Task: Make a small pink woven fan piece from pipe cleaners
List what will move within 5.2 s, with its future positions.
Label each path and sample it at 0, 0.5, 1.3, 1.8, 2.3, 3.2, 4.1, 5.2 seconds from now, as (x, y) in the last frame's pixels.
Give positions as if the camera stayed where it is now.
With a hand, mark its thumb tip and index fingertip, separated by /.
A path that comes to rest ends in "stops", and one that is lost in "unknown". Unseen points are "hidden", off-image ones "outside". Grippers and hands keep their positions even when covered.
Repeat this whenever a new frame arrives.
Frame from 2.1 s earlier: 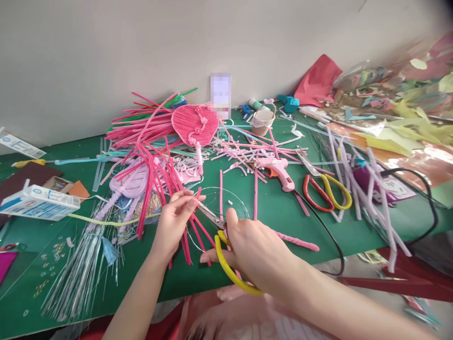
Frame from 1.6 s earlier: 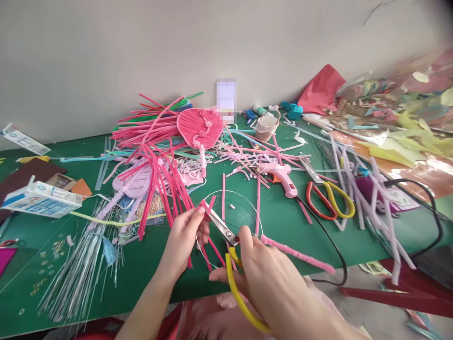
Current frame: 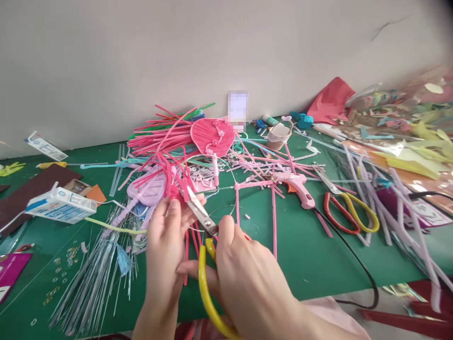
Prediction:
yellow and red scissors: (212, 244) (202, 256) (228, 230) (258, 221) (263, 250) (209, 230) (214, 243) (215, 252)
wire hoop fan with pink handle and partial weave: (209, 198) (167, 185) (194, 180) (186, 176) (180, 180) (168, 190) (180, 200) (181, 196)
left hand: (178, 196)/(186, 197) (177, 226)/(163, 218) (196, 215)/(193, 212) (178, 208)/(175, 198) unknown
right hand: (200, 258)/(218, 249) (159, 301)/(204, 256) (205, 242)/(229, 229) (234, 224)/(251, 219) (229, 276)/(251, 225) (197, 236)/(203, 223) (206, 247)/(217, 232) (208, 259)/(216, 249)

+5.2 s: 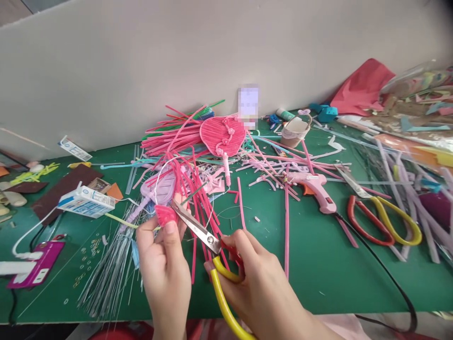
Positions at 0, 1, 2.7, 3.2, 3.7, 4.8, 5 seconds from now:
yellow and red scissors: (219, 257) (230, 255) (323, 219) (284, 245) stops
wire hoop fan with pink handle and partial weave: (185, 198) (191, 197) hidden (242, 225) (263, 230) (219, 232) (208, 237)
right hand: (213, 262)/(221, 253) (249, 261)/(235, 255) (310, 220)/(321, 210) (307, 218)/(304, 217) (284, 188)/(271, 195) (311, 188)/(303, 191) (288, 177)/(292, 192)

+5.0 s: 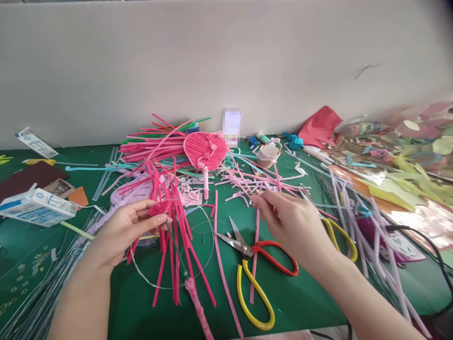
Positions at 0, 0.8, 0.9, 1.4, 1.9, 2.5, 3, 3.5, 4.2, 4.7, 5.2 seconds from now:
wire hoop fan with pink handle and partial weave: (178, 253) (160, 255) (160, 254) (194, 245) (207, 251) (206, 252) (198, 250) (199, 246) (201, 245) stops
long hot-pink pipe cleaner: hidden hidden hidden (299, 152) (283, 155) (279, 148) (290, 254) (243, 268) stops
pink hot glue gun: (280, 205) (280, 205) (280, 205) (280, 205) (280, 205) (280, 205) (280, 205) (288, 198) (296, 190) (259, 202) (248, 204)
left hand: (170, 214)/(163, 203) (150, 221)/(149, 208) (152, 220)/(150, 206) (191, 209)/(191, 185) (206, 213)/(205, 201) (213, 217)/(205, 205) (195, 208)/(190, 198) (194, 207)/(189, 197) (199, 209)/(196, 196) stops
right hand: (255, 198)/(259, 212) (184, 192)/(180, 198) (203, 162)/(192, 163) (324, 135)/(322, 134) (306, 139)/(305, 141) (294, 138)/(294, 141) (272, 197)/(266, 201) unknown

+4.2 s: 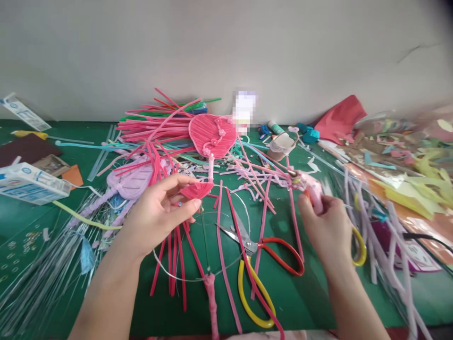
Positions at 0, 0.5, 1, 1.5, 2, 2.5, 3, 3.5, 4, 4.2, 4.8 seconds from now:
long hot-pink pipe cleaner: (249, 264) (249, 264) (249, 264) (249, 264) (249, 264) (249, 264) (249, 264) (249, 264) (249, 264) (246, 265) (255, 246)
pink hot glue gun: (310, 187) (274, 197) (261, 199) (259, 200) (258, 199) (256, 199) (254, 201) (288, 182) (284, 183) stops
left hand: (205, 201)/(201, 185) (207, 199)/(201, 184) (207, 199)/(200, 182) (208, 199)/(200, 183) (207, 199)/(202, 185) (208, 200)/(204, 184) (207, 201)/(202, 186) (198, 196)/(195, 186) (192, 186)/(194, 179) (191, 186)/(194, 181) (188, 185)/(193, 183)
right hand: (295, 195)/(305, 200) (257, 211)/(276, 229) (254, 215)/(273, 233) (254, 215)/(274, 234) (255, 216)/(274, 233) (256, 217)/(275, 234) (254, 217)/(273, 235) (276, 190)/(291, 200) (244, 220)/(258, 232) (241, 233)/(245, 241) (244, 216)/(247, 227)

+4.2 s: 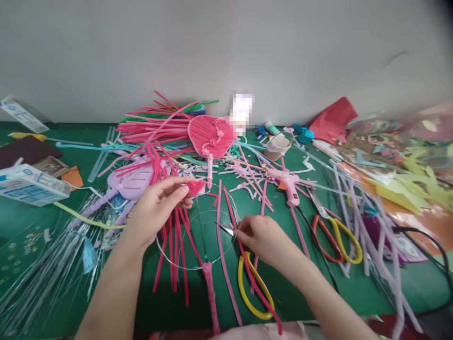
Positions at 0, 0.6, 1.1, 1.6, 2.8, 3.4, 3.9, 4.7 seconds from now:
long hot-pink pipe cleaner: (246, 259) (253, 240) (297, 177) (261, 176) hidden (269, 167) (266, 166) (247, 165)
left hand: (192, 185)/(195, 180) (189, 184)/(194, 181) (193, 188)/(197, 181) (188, 185)/(193, 181) (183, 184)/(185, 183) (189, 188)/(186, 183) (189, 189)/(187, 183) (196, 195)/(188, 186)
right hand: (240, 230)/(244, 237) (243, 214)/(246, 224) (322, 155)/(295, 161) (279, 177)/(276, 168) unknown

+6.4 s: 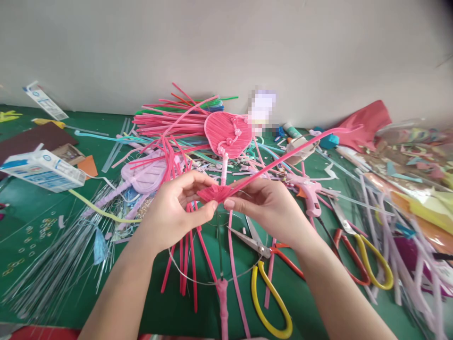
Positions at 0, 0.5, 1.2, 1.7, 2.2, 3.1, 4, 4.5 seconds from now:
wire hoop fan with pink handle and partial weave: (219, 246) (223, 248) (226, 248) (228, 249) (231, 250) (235, 249) (252, 277) (232, 274)
long hot-pink pipe cleaner: (294, 152) (270, 153) (280, 152) (289, 155) (279, 161) (367, 111) (266, 181) (245, 215)
left hand: (218, 203)/(217, 188) (221, 209)/(219, 186) (224, 208)/(218, 200) (224, 208)/(222, 198) (225, 212)/(227, 204) (236, 209)/(231, 207) (260, 233)/(256, 237) (231, 210)/(208, 192)
right hand: (220, 202)/(219, 196) (227, 194)/(225, 200) (225, 213)/(223, 192) (224, 214)/(226, 199) (223, 213)/(229, 203) (262, 183)/(261, 179) (268, 203)/(260, 221) (254, 204)/(243, 222)

